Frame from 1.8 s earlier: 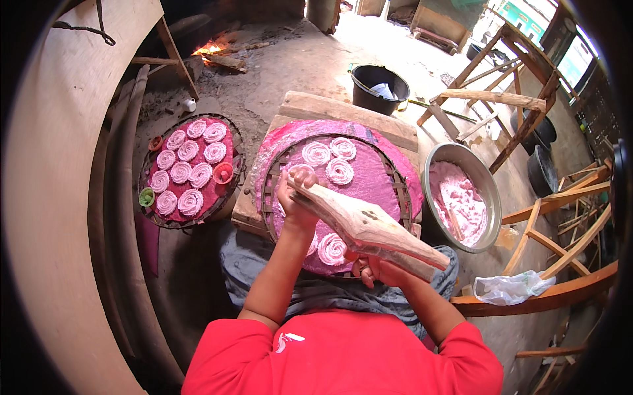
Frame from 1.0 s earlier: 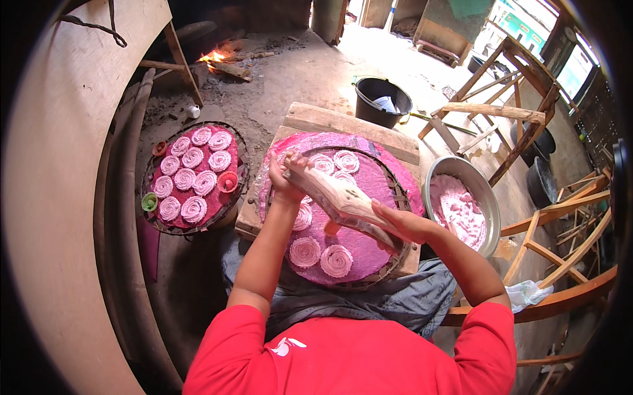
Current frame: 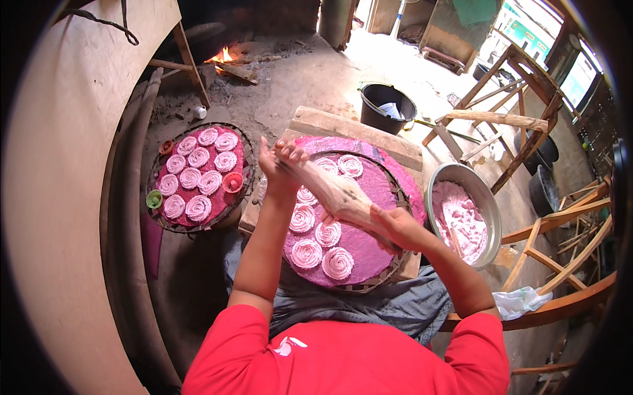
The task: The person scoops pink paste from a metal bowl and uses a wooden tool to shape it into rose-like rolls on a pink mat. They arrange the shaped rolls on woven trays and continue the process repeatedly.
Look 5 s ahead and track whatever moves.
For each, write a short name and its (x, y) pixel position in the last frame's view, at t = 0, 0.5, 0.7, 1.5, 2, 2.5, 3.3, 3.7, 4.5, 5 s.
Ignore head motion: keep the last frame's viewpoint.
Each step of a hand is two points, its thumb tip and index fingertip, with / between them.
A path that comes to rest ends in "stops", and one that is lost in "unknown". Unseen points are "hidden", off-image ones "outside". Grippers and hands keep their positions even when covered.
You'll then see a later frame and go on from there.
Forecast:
wooden press handle with white plunger: (342, 197) (345, 213) (342, 208) (399, 186) (396, 183) (413, 175) (359, 252) (414, 218) (383, 181) (359, 279)
wooden press handle with orange metal tube: (338, 212) (342, 230) (338, 226) (386, 198) (380, 196) (398, 185) (374, 266) (382, 255) (333, 94) (345, 188)
paste-covered wooden spatula: (452, 238) (452, 238) (452, 238) (452, 238) (452, 238) (452, 238) (452, 238) hidden hidden (449, 223)
left hand: (263, 140)/(279, 147) (266, 158)/(272, 170) (259, 156)/(265, 167) (433, 282)/(442, 230) (460, 316)/(485, 266) (422, 347)/(455, 316) (368, 264)/(374, 270) (370, 258)/(373, 258) (337, 114)/(335, 112) (354, 190)/(369, 204)
right hand: (375, 207)/(378, 239) (369, 216)/(340, 228) (363, 232)/(342, 231) (425, 230)/(394, 227) (427, 232)/(392, 229) (437, 227)/(405, 222) (398, 202)/(373, 218) (390, 207)/(392, 180) (442, 219)/(450, 218) (460, 246)/(452, 242)

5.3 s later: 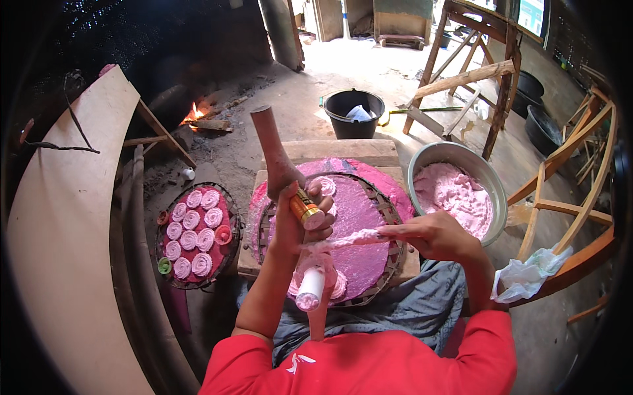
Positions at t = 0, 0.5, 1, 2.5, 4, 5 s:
wooden press handle with white plunger: (315, 276) (285, 250) (259, 191) hidden (224, 225) (241, 208)
wooden press handle with orange metal tube: (284, 180) (193, 190) (198, 260) (323, 198) (295, 203) (295, 163)
paste-covered wooden spatula: (361, 238) (337, 242) (314, 231) (442, 215) (333, 194) (335, 202)
left hand: (292, 182)/(310, 194) (197, 183)/(217, 181) (188, 226)/(192, 216) (328, 197)/(323, 185) (307, 196)/(287, 181) (297, 161)/(293, 155)
right hand: (406, 241)/(381, 232) (380, 252)/(363, 235) (341, 256)/(334, 238) (445, 218)/(441, 214) (360, 200)/(337, 186) (377, 234)/(366, 216)

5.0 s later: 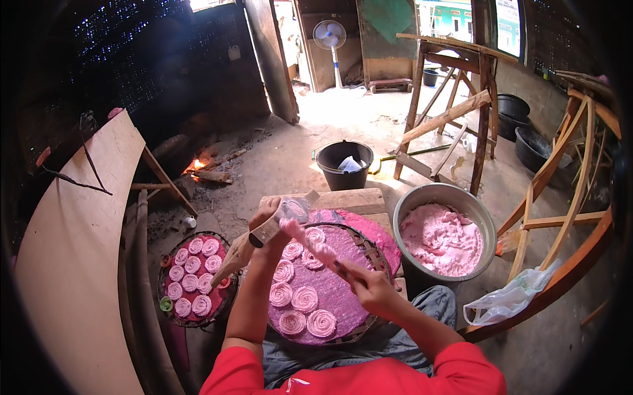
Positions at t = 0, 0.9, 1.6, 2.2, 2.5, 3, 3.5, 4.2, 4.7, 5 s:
wooden press handle with white plunger: (237, 255) (379, 254) (348, 259) (345, 231) (336, 235) (327, 228) (326, 240) (333, 246) (345, 249) (342, 263)
wooden press handle with orange metal tube: (285, 215) (290, 278) (306, 280) (332, 253) (325, 253) (318, 245) (316, 256) (321, 263) (336, 269) (333, 278)
paste-covered wooden spatula: (318, 249) (422, 258) stops
left hand: (286, 214)/(283, 209) (306, 274)/(299, 266) (320, 313)/(328, 275) (287, 202)/(304, 193) (270, 215)/(282, 208) (256, 208)/(271, 200) (254, 213)/(268, 210) (251, 219)/(260, 219) (272, 217)/(291, 216) (275, 233)/(289, 232)
right hand: (359, 276)/(349, 261) (379, 257)/(365, 243) (381, 279)/(344, 297) (371, 233)/(360, 269) (360, 238)/(362, 263) (353, 231)/(356, 256) (352, 245)/(358, 270) (334, 280)/(337, 283) (375, 255)/(365, 279) (367, 263)/(372, 293)

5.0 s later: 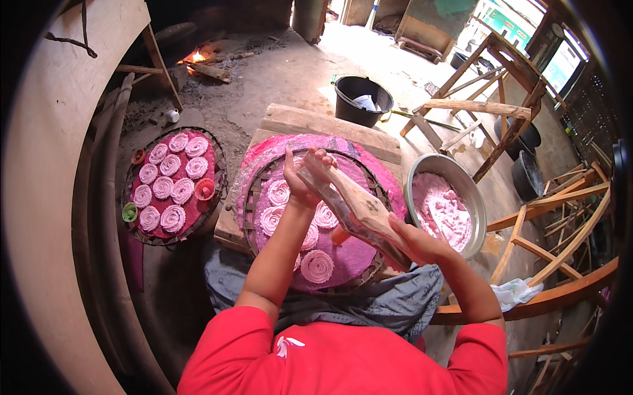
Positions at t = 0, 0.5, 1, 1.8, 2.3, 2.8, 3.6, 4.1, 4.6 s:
wooden press handle with white plunger: (364, 205) (366, 204) (363, 219) (371, 218) (387, 219) (397, 213) (416, 213) (414, 207) (420, 206)
wooden press handle with orange metal tube: (349, 219) (350, 219) (351, 232) (357, 233) (377, 230) (387, 225) (404, 221) (402, 214) (408, 210)
left hand: (291, 148)/(311, 151) (281, 145)/(307, 148) (292, 157)/(307, 165) (289, 148)/(299, 160) (322, 157)/(343, 165) (324, 149)/(343, 157) (372, 176)/(386, 197) (377, 196)/(380, 210) (361, 217)/(357, 226)
right hand: (392, 214)/(383, 247) (399, 218)/(393, 254) (396, 229)/(396, 264) (352, 244)/(353, 240) (412, 225)/(402, 256) (421, 219)/(414, 252) (445, 227)/(430, 255) (438, 223)/(423, 246) (444, 224)/(424, 233)

